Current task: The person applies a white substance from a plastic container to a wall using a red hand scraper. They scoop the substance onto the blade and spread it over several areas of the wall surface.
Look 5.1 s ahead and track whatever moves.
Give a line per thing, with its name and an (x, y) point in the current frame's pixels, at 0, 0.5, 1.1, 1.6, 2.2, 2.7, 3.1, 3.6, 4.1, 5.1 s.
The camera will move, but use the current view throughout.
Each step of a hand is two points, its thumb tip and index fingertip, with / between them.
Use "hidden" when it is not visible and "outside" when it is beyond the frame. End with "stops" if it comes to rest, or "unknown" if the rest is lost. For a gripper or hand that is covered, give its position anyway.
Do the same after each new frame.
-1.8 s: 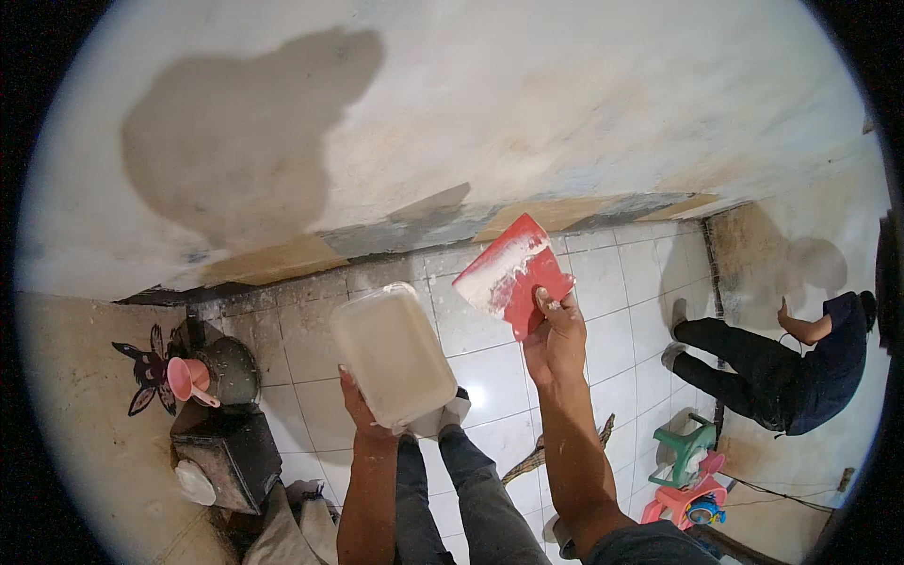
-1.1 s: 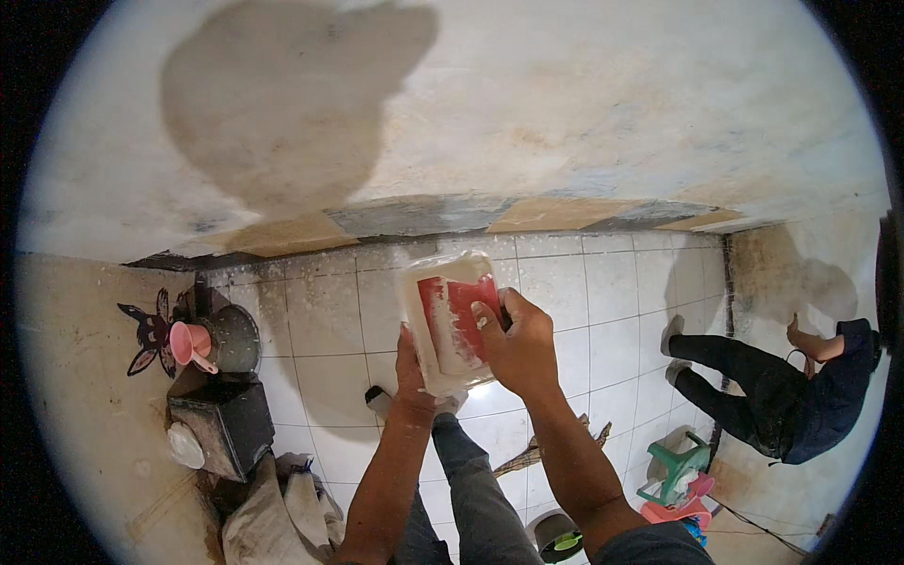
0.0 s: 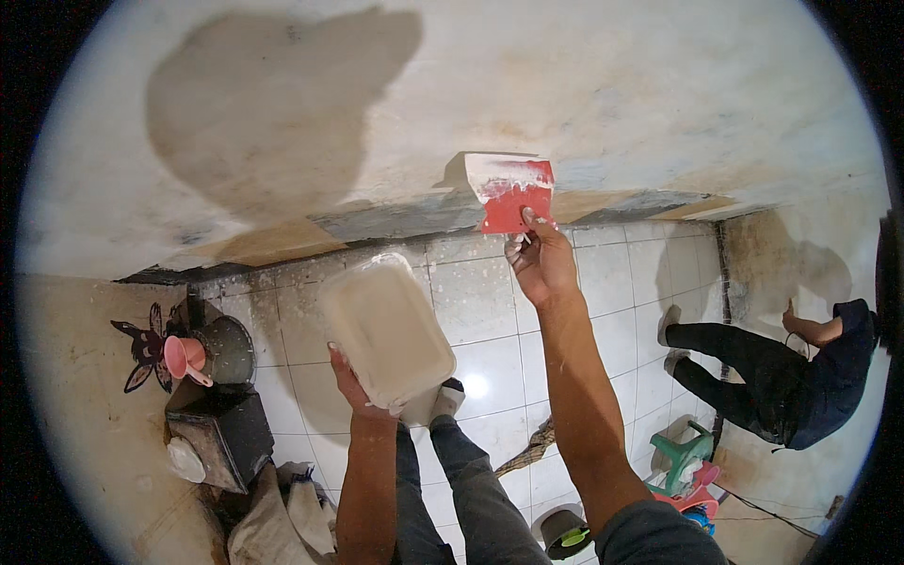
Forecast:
red plastic scraper: (513, 194) (570, 147) (513, 151) (555, 186) (543, 195) (409, 237) (407, 340) (396, 351) (403, 350) (545, 194)
rectangular plastic container: (388, 333) (387, 337) (389, 340) (385, 347) (378, 354) (382, 357) (387, 350) (401, 353) (405, 348) (393, 339)
left hand: (330, 346)/(365, 313) (328, 350)/(361, 317) (332, 353)/(363, 321) (321, 368)/(355, 329) (318, 372)/(347, 339) (325, 370)/(355, 337) (336, 362)/(373, 331) (347, 362)/(387, 333) (350, 357)/(390, 330) (329, 349)/(365, 318)
right hand: (528, 212)/(527, 210) (595, 167)/(591, 162) (528, 160)/(524, 152) (525, 200)/(539, 193) (520, 202)/(522, 193) (409, 257)/(409, 225) (434, 333)/(440, 318) (419, 338)/(426, 323) (428, 335)/(433, 323) (560, 213)/(559, 210)

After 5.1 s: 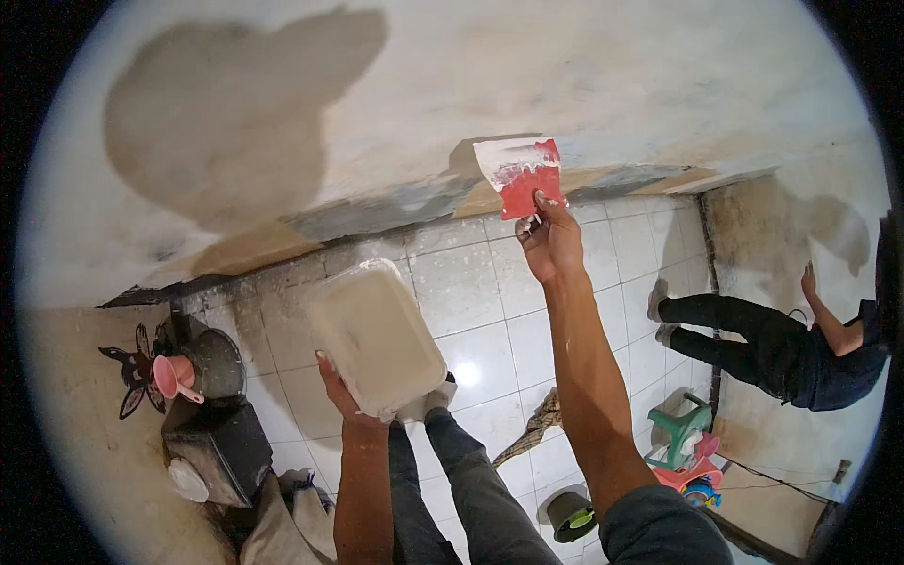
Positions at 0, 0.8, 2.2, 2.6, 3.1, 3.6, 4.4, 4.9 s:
red plastic scraper: (524, 175) (552, 132) (491, 208) (480, 137) (502, 180) (419, 199) (400, 221) (387, 195)
rectangular plastic container: (376, 339) (387, 340) (372, 348) (374, 354) (365, 351) (356, 357) (299, 374) (303, 371)
left hand: (312, 356)/(345, 320) (325, 357)/(354, 322) (315, 371)/(342, 337) (330, 382)/(340, 344) (309, 383)/(328, 346) (301, 378)/(330, 342) (248, 391)/(273, 359) (252, 386)/(278, 356)
right hand: (542, 193)/(540, 191) (580, 142)/(579, 136) (507, 220)/(507, 205) (501, 134)/(496, 123) (498, 190)/(504, 180) (430, 221)/(433, 205) (408, 227)/(409, 215) (374, 220)/(381, 217)

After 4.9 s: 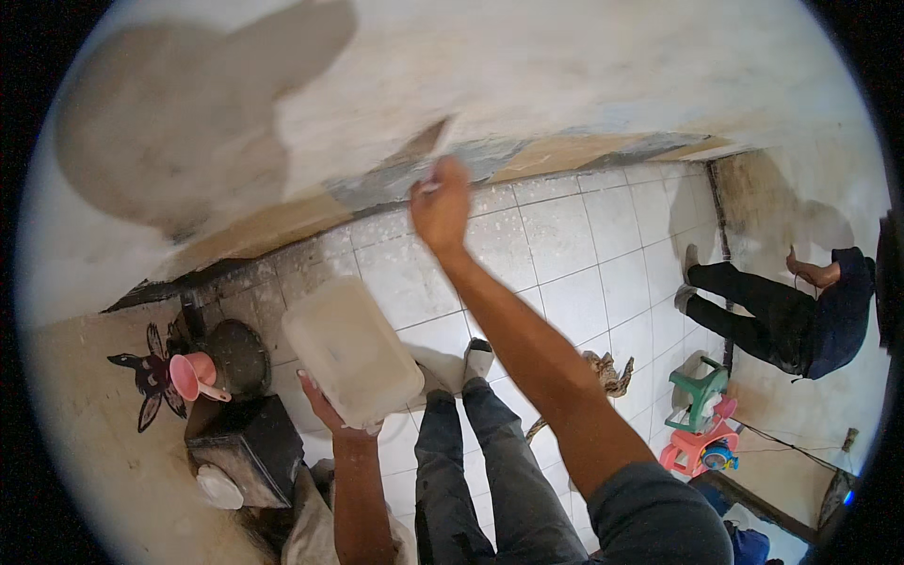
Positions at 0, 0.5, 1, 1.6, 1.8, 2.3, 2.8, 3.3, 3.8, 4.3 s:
red plastic scraper: (438, 153) (579, 152) (534, 174) (431, 157) (538, 172) (371, 184) (510, 262) (416, 340) (422, 329) (469, 294)
rectangular plastic container: (353, 352) (356, 358) (378, 349) (399, 353) (396, 357) (383, 369) (402, 344) (413, 341) (408, 335) (432, 308)
left hand: (295, 378)/(321, 339) (307, 375)/(335, 336) (321, 369)/(351, 329) (339, 379)/(364, 336) (331, 389)/(357, 343) (326, 399)/(348, 352) (341, 373)/(375, 329) (353, 363)/(390, 321) (350, 354)/(393, 314) (372, 323)/(410, 286)
right hand: (424, 181)/(433, 176) (557, 147)/(560, 147) (528, 185)/(527, 175) (436, 190)/(442, 172) (524, 182)/(524, 188) (380, 217)/(387, 206) (545, 265)/(540, 254) (429, 326)/(442, 319) (430, 310)/(434, 306) (493, 266)/(481, 271)

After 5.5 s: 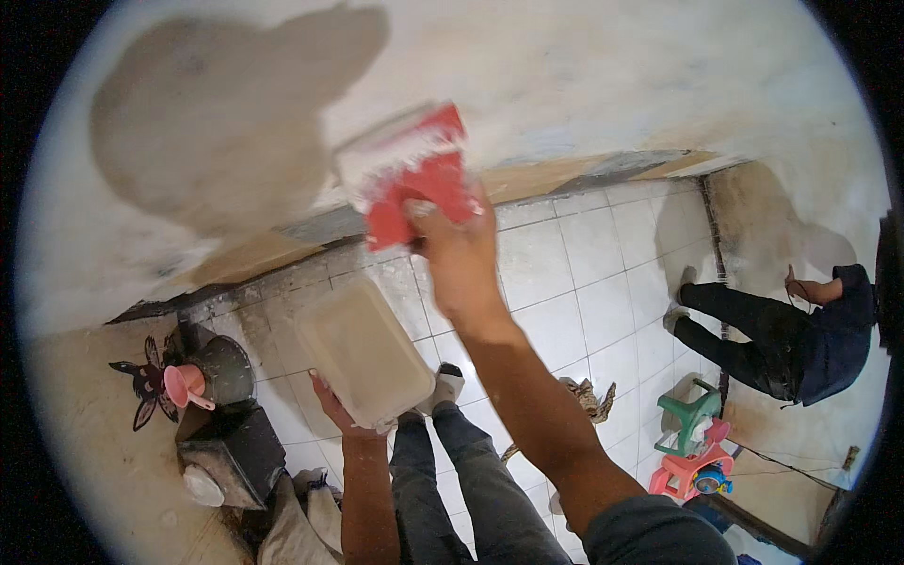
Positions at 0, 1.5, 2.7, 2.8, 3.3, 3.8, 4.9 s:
red plastic scraper: (410, 174) (332, 206) (420, 236) (423, 259) (353, 374) (343, 378) (312, 433)
rectangular plastic container: (366, 350) (340, 397) (337, 389) (339, 385) (344, 369) (354, 370) (337, 348)
left hand: (311, 377)/(337, 338) (291, 419)/(317, 378) (287, 414)/(309, 378) (291, 407)/(314, 375) (296, 382)/(332, 349) (303, 381)/(336, 351) (283, 361)/(322, 330)
right hand: (413, 197)/(419, 186) (334, 239)/(353, 217) (428, 255)/(433, 239) (448, 274)/(449, 255) (365, 363)/(382, 362) (353, 371)/(373, 373) (353, 448)/(346, 443)

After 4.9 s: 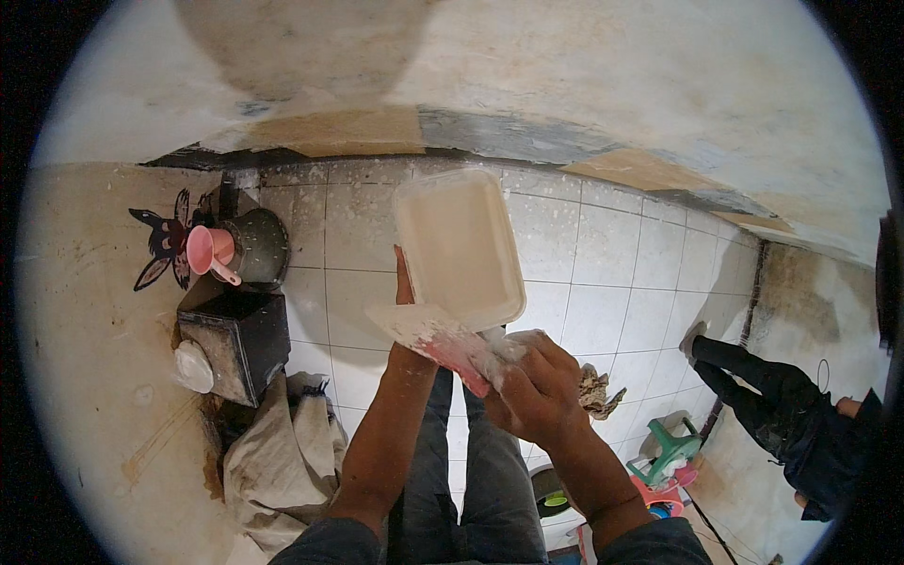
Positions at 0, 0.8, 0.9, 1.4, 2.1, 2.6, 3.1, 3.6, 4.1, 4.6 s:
red plastic scraper: (438, 343) (443, 314) (452, 305) (483, 247) (496, 281) (491, 281) (472, 292) (480, 282) (464, 285) (536, 271)
rectangular plastic container: (459, 254) (468, 264) (472, 267) (478, 287) (480, 278) (483, 277) (481, 272) (479, 275) (480, 274) (473, 266)
left hand: (389, 249)/(443, 230) (397, 277)/(446, 254) (407, 274)/(453, 251) (424, 270)/(472, 239) (420, 268)/(472, 245) (427, 265)/(475, 244) (430, 262)/(476, 238) (425, 260)/(473, 239) (434, 262)/(464, 236) (421, 260)/(464, 240)
right hand: (484, 371)/(489, 363) (483, 344)/(487, 334) (487, 332)/(491, 324) (506, 275)/(518, 270) (524, 276)/(531, 285) (515, 273)/(529, 282) (501, 283)/(522, 301) (495, 280)/(519, 298) (479, 281)/(502, 294) (554, 267)/(564, 284)

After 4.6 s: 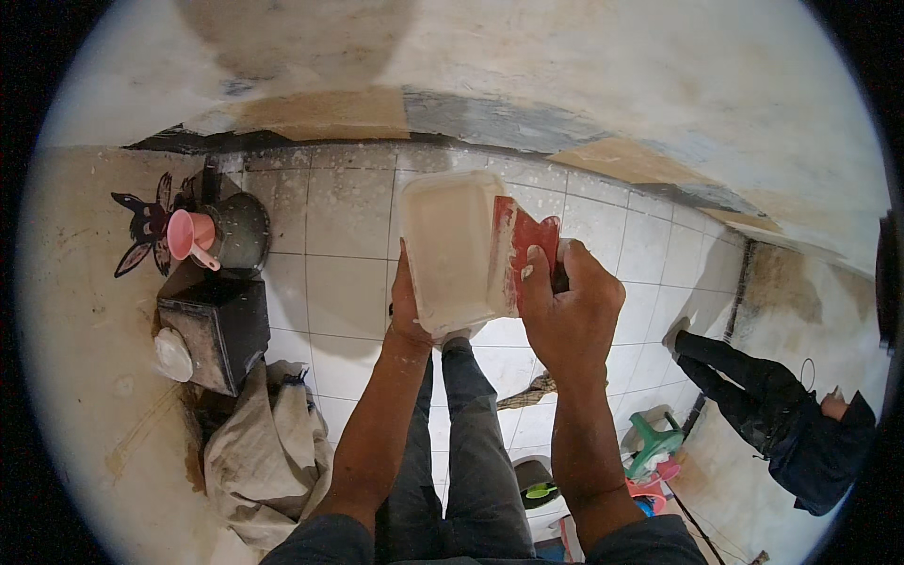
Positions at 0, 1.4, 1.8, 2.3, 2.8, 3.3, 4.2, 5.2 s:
red plastic scraper: (523, 256) (533, 243) (532, 247) (524, 251) (526, 251) (497, 256) (555, 215) (564, 206)
rectangular plastic container: (456, 251) (474, 260) (469, 260) (468, 260) (469, 253) (496, 251) (519, 229) (541, 212)
left hand: (402, 243)/(447, 224) (411, 248)/(461, 229) (410, 250)/(461, 229) (411, 249)/(461, 230) (412, 243)/(460, 223) (435, 234)/(491, 213) (467, 216)/(510, 199) (497, 202)/(529, 172)
right hand: (541, 253)/(552, 270) (544, 200)/(561, 216) (542, 198)/(559, 225) (538, 219)/(553, 241) (535, 242)/(549, 257) (514, 247)/(534, 264) (574, 203)/(586, 220) (577, 203)/(595, 216)

